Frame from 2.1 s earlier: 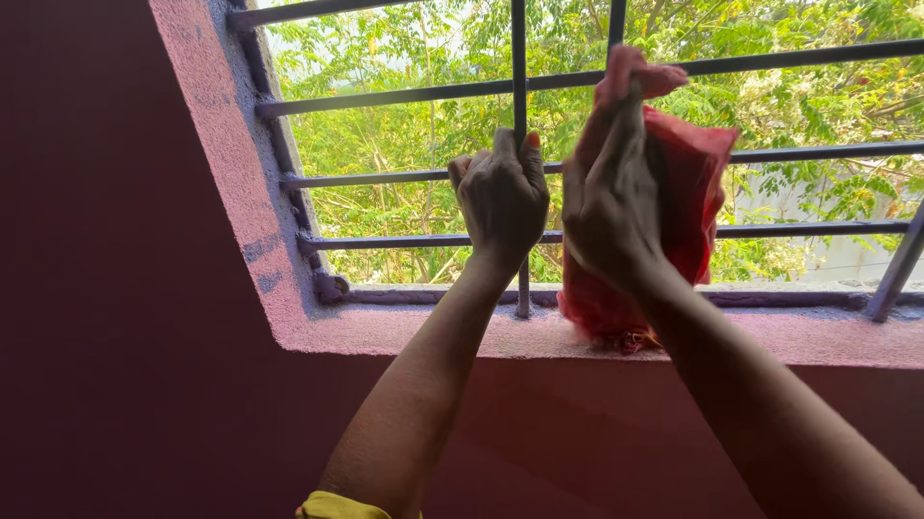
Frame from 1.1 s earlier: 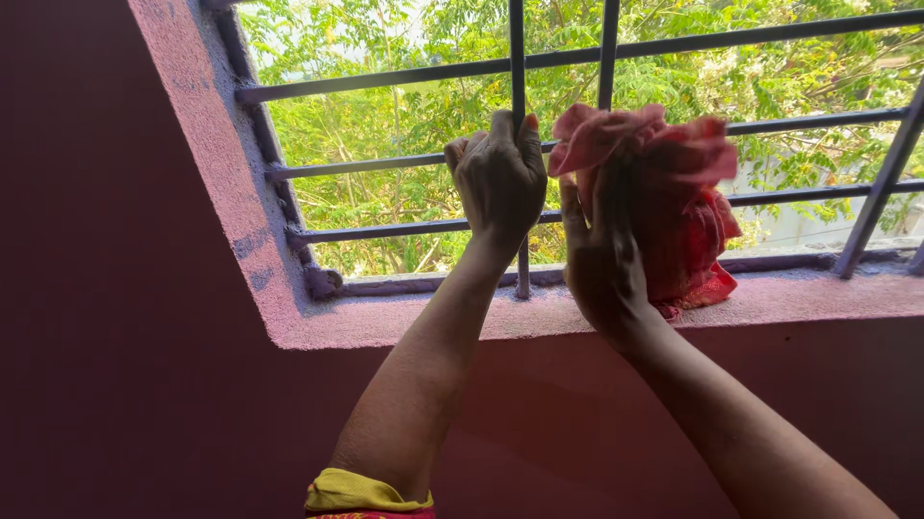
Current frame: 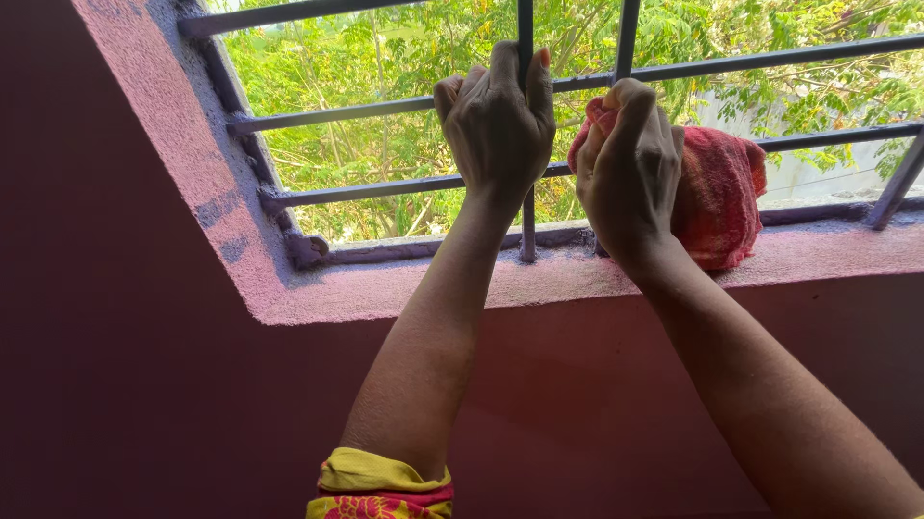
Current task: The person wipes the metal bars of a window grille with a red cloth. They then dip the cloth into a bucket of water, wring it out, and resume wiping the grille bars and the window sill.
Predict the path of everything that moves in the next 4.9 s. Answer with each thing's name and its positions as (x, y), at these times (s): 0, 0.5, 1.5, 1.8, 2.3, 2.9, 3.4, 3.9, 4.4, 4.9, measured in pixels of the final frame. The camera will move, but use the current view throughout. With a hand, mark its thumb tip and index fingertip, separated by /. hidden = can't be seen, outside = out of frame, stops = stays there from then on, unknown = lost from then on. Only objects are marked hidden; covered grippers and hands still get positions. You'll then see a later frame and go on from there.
red cloth: (700, 190) (708, 217) (663, 203) (636, 215) (694, 215) (697, 197) (857, 216) (817, 147) (730, 174) (888, 149)
left hand: (543, 50)/(529, 68) (543, 56)/(529, 69) (541, 63)/(522, 64) (542, 61)/(523, 52) (545, 60)/(528, 64) (544, 61)/(534, 72) (541, 68)/(531, 70) (539, 66)/(525, 54) (617, 86)/(592, 69) (662, 60)/(599, 78)
right hand: (595, 117)/(615, 103) (630, 240)/(626, 238) (594, 255)/(597, 222) (572, 232)/(580, 231) (602, 259)/(607, 227) (607, 211)/(644, 130) (777, 200)/(835, 124) (681, 194)/(714, 122) (620, 133)/(640, 47) (797, 64)/(834, 30)

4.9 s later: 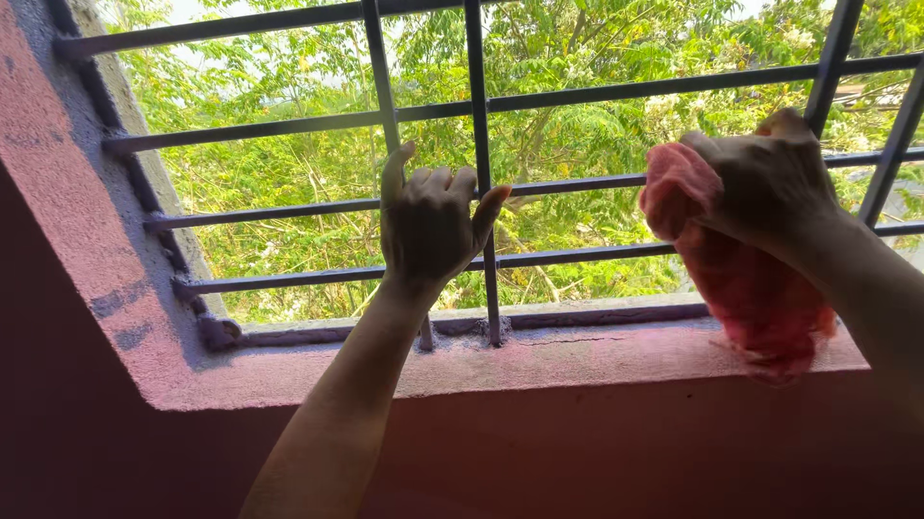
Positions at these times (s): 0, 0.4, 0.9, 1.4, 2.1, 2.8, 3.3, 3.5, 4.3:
red cloth: (739, 259) (639, 259) (701, 257) (582, 257) (671, 263) (608, 190) (598, 197) (669, 192) (685, 202)
right hand: (657, 182)/(680, 156) (598, 183)/(621, 157) (649, 178)/(668, 145) (528, 190)/(541, 156) (588, 210)/(613, 167) (525, 131)/(551, 48) (489, 113)/(528, 91) (570, 100)/(603, 89) (576, 95)/(623, 80)

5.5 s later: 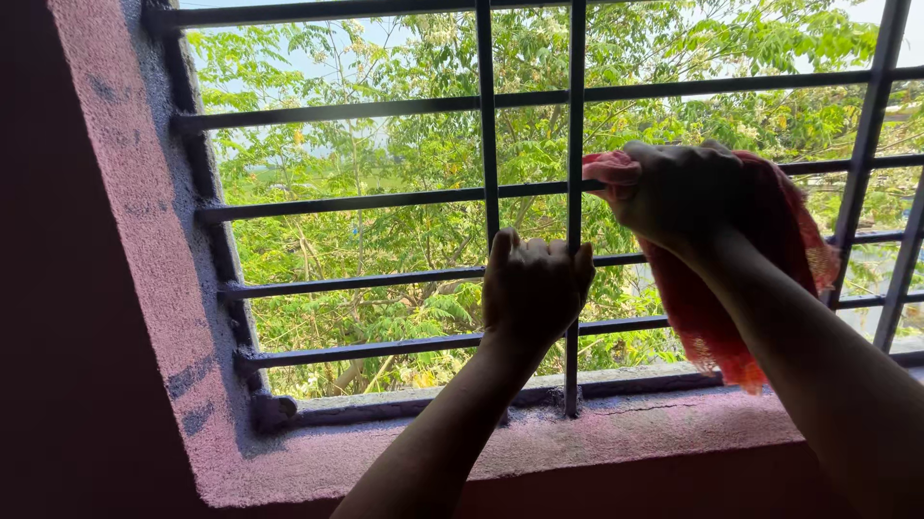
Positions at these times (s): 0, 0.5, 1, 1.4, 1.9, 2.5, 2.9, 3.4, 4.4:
red cloth: (722, 259) (819, 272) (810, 264) (805, 248) (697, 343) (626, 220) (629, 283) (626, 273) (619, 280)
left hand: (588, 253)/(558, 274) (591, 255)/(555, 274) (594, 253)/(555, 272) (599, 260)/(561, 269) (688, 352)/(654, 304) (667, 119)/(680, 59) (676, 236)/(662, 163) (674, 183)/(667, 155) (684, 203)/(656, 182)
right hand: (590, 179)/(631, 176) (714, 186)/(743, 165) (729, 171)/(766, 162) (751, 264)/(745, 222) (615, 262)/(605, 217) (659, 144)/(673, 179) (662, 148)/(683, 191) (662, 150)/(687, 197) (671, 152)/(692, 193)

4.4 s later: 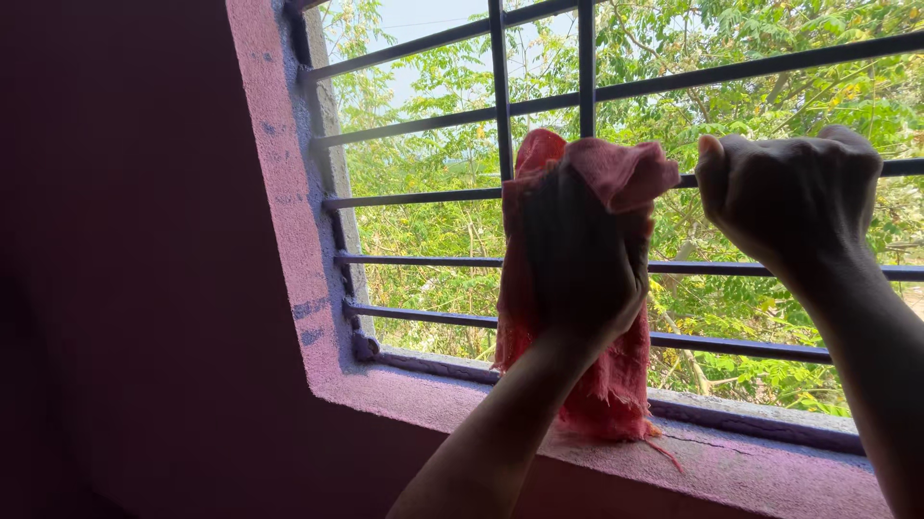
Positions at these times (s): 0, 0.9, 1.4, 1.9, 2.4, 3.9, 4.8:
red cloth: (580, 281) (574, 293) (582, 231) (588, 345) (579, 318) (577, 370) (580, 403)
left hand: (661, 208)/(636, 184) (633, 188)/(623, 171) (636, 169)/(607, 136) (643, 271)/(597, 223) (616, 195)/(579, 202) (623, 310)/(566, 278) (633, 368)/(575, 359)
right hand: (707, 147)/(745, 195) (711, 156)/(751, 204) (709, 157)/(747, 204) (708, 156)/(742, 199) (712, 159)/(744, 198) (741, 185)/(739, 188) (734, 191)/(734, 186)

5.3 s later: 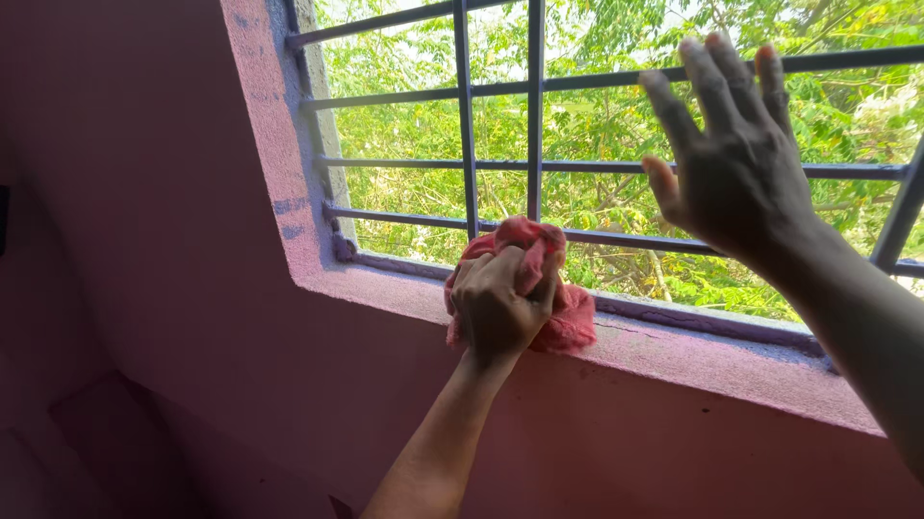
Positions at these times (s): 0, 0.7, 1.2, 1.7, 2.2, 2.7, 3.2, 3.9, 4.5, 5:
red cloth: (527, 281) (790, 209) (657, 151) (616, 176) (731, 195) (679, 187) (641, 201) (674, 191) (725, 196) (635, 85)
left hand: (559, 250)/(531, 273) (659, 120)/(670, 77) (540, 44)/(523, 73) (556, 60)/(532, 82) (546, 60)/(535, 80) (542, 61)/(527, 81) (546, 58)/(537, 78) (543, 53)/(534, 74) (539, 60)/(528, 77) (543, 67)/(529, 76)
right hand: (649, 162)/(652, 81) (816, 143)/(839, 62) (608, 121)/(585, 83) (556, 100)/(586, 79) (682, 95)/(728, 66) (637, 98)/(668, 64) (599, 103)/(630, 76) (621, 92)/(647, 66) (722, 83)/(750, 70) (591, 10)/outside

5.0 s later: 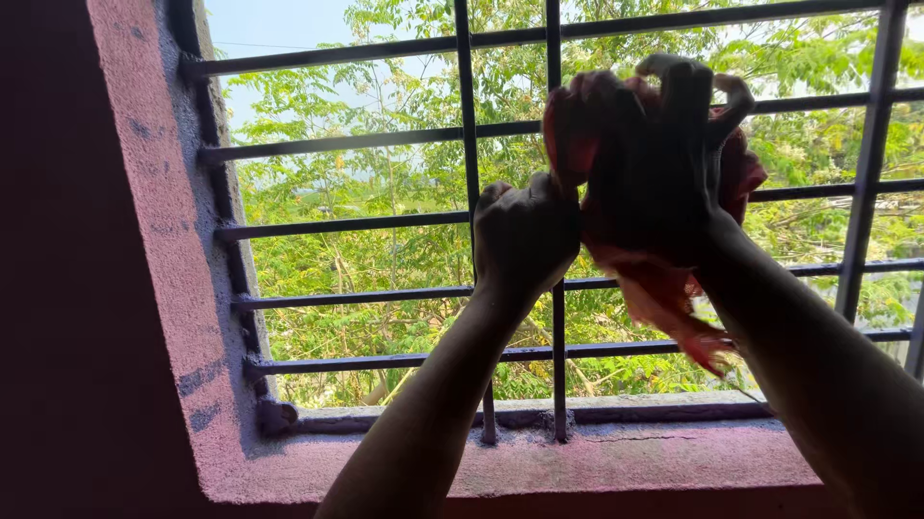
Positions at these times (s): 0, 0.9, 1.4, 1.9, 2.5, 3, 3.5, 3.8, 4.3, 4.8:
red cloth: (657, 209) (636, 238) (760, 226) (712, 216) (658, 223) (775, 217) (718, 220) (791, 211) (699, 221) (683, 217)
right hand: (603, 145)/(617, 122) (562, 157)/(560, 104) (671, 143)/(697, 99) (641, 135)/(677, 122) (570, 130)/(598, 106) (676, 102)/(709, 101) (636, 133)/(667, 93) (689, 103)/(728, 104) (621, 111)/(649, 99) (577, 110)/(612, 112)

